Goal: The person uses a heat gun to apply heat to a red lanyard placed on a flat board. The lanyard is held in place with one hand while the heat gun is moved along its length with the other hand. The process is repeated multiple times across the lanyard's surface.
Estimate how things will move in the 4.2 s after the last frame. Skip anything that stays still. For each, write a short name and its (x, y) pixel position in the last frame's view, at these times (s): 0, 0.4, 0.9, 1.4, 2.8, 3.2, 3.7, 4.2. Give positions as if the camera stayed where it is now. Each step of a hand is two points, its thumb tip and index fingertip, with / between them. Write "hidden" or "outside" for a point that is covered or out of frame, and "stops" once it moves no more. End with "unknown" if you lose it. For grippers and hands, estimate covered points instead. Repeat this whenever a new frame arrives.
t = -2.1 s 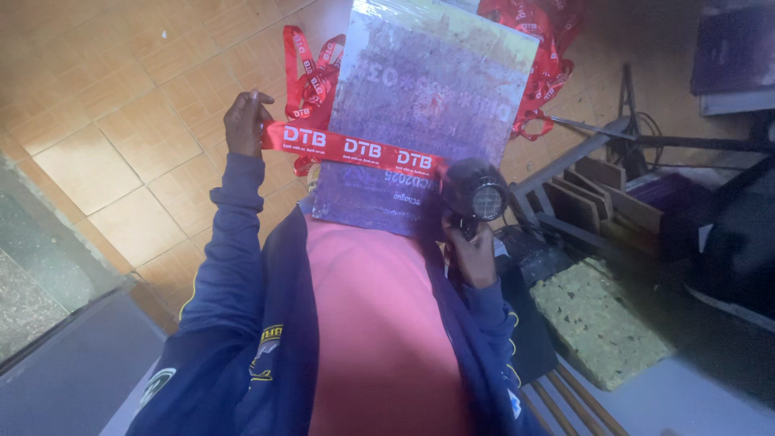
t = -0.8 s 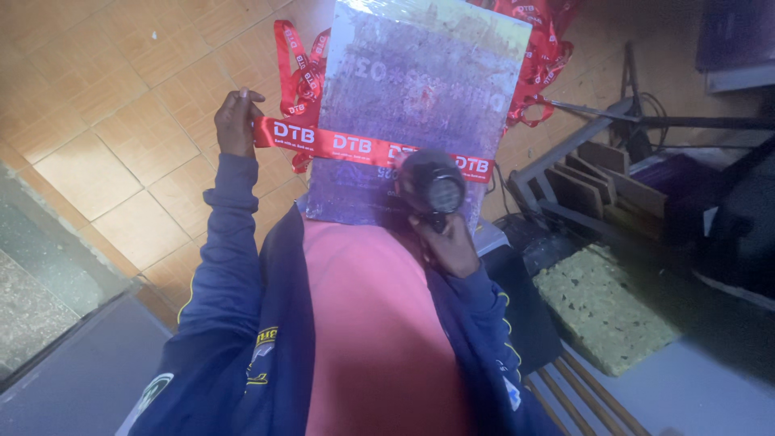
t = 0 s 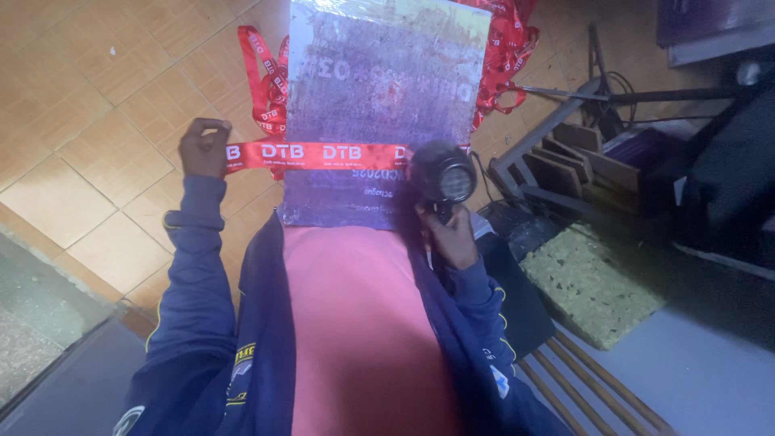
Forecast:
black heat gun: (443, 176) (458, 166) (443, 166) (448, 171) (461, 177) (439, 169) (434, 178) (433, 181)
left hand: (226, 125)/(224, 124) (250, 110)/(262, 116) (240, 107)/(256, 114) (236, 108)/(254, 116) (228, 106)/(248, 112) (226, 106)/(247, 113) (227, 104)/(245, 111) (269, 122)/(277, 126)
right hand: (419, 208)/(421, 217) (426, 194)/(431, 201) (411, 202)/(419, 209) (420, 202)/(422, 207) (428, 204)/(433, 214) (411, 203)/(419, 210) (408, 212)/(415, 222) (405, 213)/(413, 228)

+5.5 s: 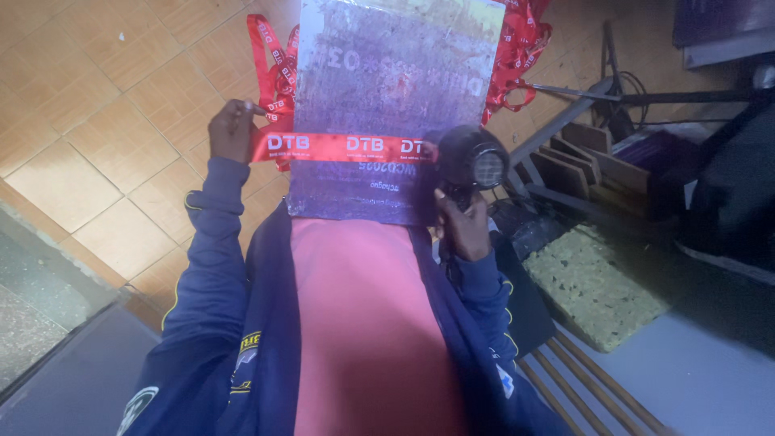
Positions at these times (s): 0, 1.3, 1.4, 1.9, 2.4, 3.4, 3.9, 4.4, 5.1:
black heat gun: (471, 161) (456, 168) (448, 170) (456, 167) (455, 175) (475, 181) (475, 170) (468, 174) (443, 181)
left hand: (248, 104)/(261, 109) (256, 104)/(269, 114) (256, 103)/(271, 112) (255, 102)/(270, 112) (254, 98)/(271, 108) (250, 101)/(267, 110) (271, 109)/(282, 114) (260, 103)/(272, 111) (257, 101)/(269, 109)
right hand: (436, 188)/(441, 199) (426, 202)/(433, 210) (418, 202)/(424, 211) (423, 198)/(426, 207) (424, 208)/(430, 217) (443, 207)/(444, 218) (443, 196)/(448, 203) (436, 202)/(442, 212) (414, 214)/(417, 222)

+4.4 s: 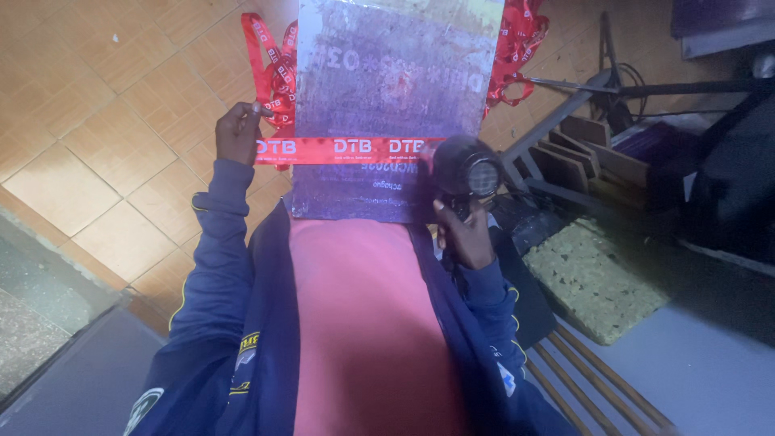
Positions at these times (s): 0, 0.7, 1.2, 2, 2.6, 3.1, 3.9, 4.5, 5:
black heat gun: (466, 171) (442, 178) (422, 166) (450, 169) (473, 174) (441, 168) (451, 167) (454, 172) (448, 174)
left hand: (256, 103)/(268, 110) (253, 101)/(265, 108) (254, 103)/(266, 109) (245, 120)/(255, 122) (252, 99)/(259, 121) (249, 103)/(259, 127) (249, 99)/(260, 120) stops
right hand: (435, 200)/(442, 209) (413, 212)/(416, 220) (400, 207)/(404, 216) (425, 201)/(428, 208) (440, 203)/(441, 214) (410, 202)/(417, 213) (421, 199)/(424, 208) (425, 204)/(428, 215) (416, 208)/(423, 221)

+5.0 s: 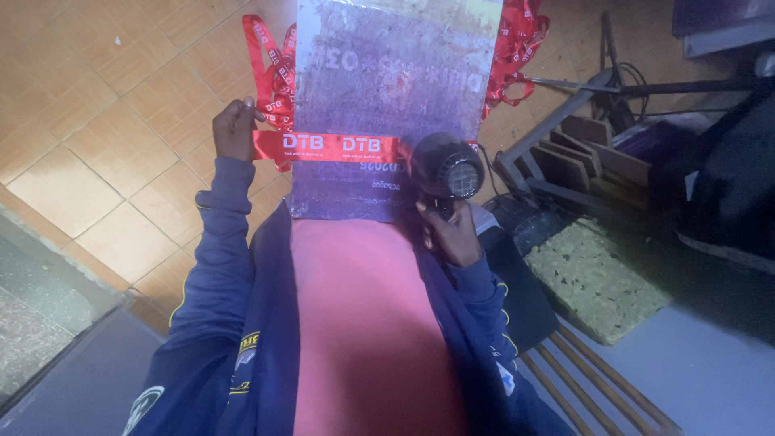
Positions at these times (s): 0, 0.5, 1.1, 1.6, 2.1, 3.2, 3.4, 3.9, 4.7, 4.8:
black heat gun: (447, 170) (462, 166) (479, 165) (468, 174) (460, 179) (455, 174) (439, 176) (431, 165) (399, 168) (387, 162)
red DTB lanyard: (361, 148) (363, 148) (365, 147) (363, 145) (363, 146) (365, 148) (365, 149) (363, 149) (349, 150) (339, 150)
left hand: (249, 99)/(261, 118) (248, 100)/(261, 118) (248, 96)/(261, 117) (247, 96)/(261, 116) (247, 100)/(261, 119) (271, 102)/(283, 117) (263, 102)/(275, 117) (280, 114)/(284, 124) (298, 129)/(292, 125) (299, 129)/(291, 127)
right hand: (415, 204)/(422, 218) (430, 197)/(433, 207) (443, 190)/(444, 199) (435, 205)/(440, 215) (430, 210)/(436, 224) (422, 205)/(424, 222) (411, 212)/(413, 218) (407, 202)/(410, 211) (385, 210)/(392, 219) (375, 204)/(381, 212)

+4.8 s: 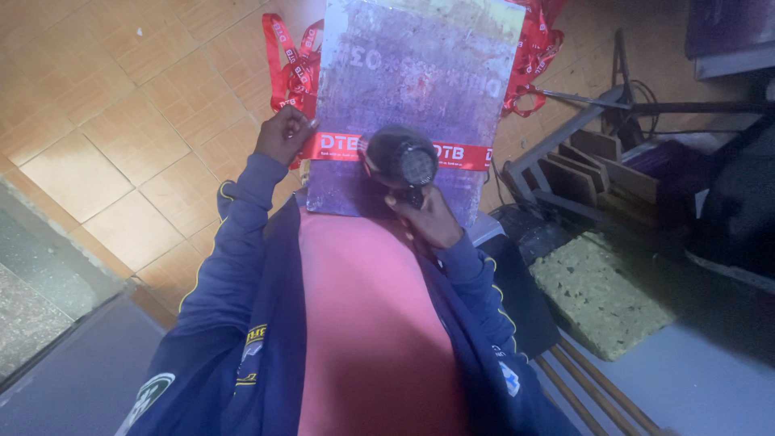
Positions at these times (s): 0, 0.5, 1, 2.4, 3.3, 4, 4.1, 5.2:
black heat gun: (401, 160) (389, 152) (375, 160) (471, 157) (332, 157) (462, 156) (478, 157) (404, 164)
red DTB lanyard: (352, 148) (342, 147) (334, 148) (377, 148) (379, 153) (363, 149) (367, 148) (362, 140)
left hand: (314, 124)/(307, 122) (295, 119)/(295, 122) (297, 114)/(299, 118) (318, 155)/(304, 128) (229, 98)/(247, 107) (241, 106)/(252, 114) (271, 114)/(276, 117) (308, 134)/(303, 112)
right hand: (387, 201)/(392, 210) (376, 196)/(381, 199) (364, 201)/(367, 198) (438, 192)/(444, 198) (350, 200)/(355, 199) (432, 192)/(440, 203) (445, 189)/(451, 196) (387, 202)/(394, 203)

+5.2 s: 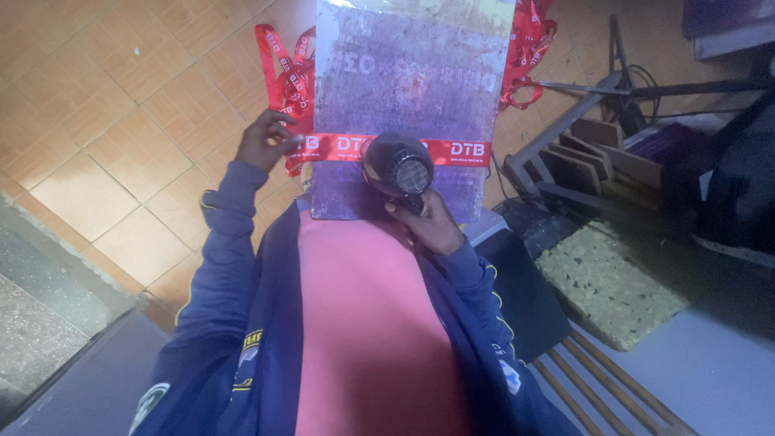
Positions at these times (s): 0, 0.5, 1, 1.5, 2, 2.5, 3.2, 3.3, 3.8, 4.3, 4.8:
black heat gun: (398, 168) (445, 157) (454, 159) (423, 160) (428, 168) (445, 172) (459, 175) (459, 176) (441, 178) (406, 166) (459, 161)
left hand: (303, 144)/(296, 123) (291, 125)/(284, 114) (277, 120)/(272, 109) (280, 116)/(275, 107) (282, 122)/(278, 113) (290, 127)/(282, 115) (300, 134)/(294, 115) (300, 131)/(293, 113) (295, 126)/(289, 113) (292, 125)/(287, 114) (293, 137)/(290, 113)
right hand: (384, 207)/(391, 208) (416, 193)/(423, 202) (428, 193)/(434, 202) (404, 201)/(409, 209) (405, 206)/(410, 215) (419, 208)/(424, 220) (431, 205)/(436, 217) (432, 208)/(437, 218) (416, 214)/(419, 224) (393, 207)/(400, 220) (437, 197)/(440, 206)

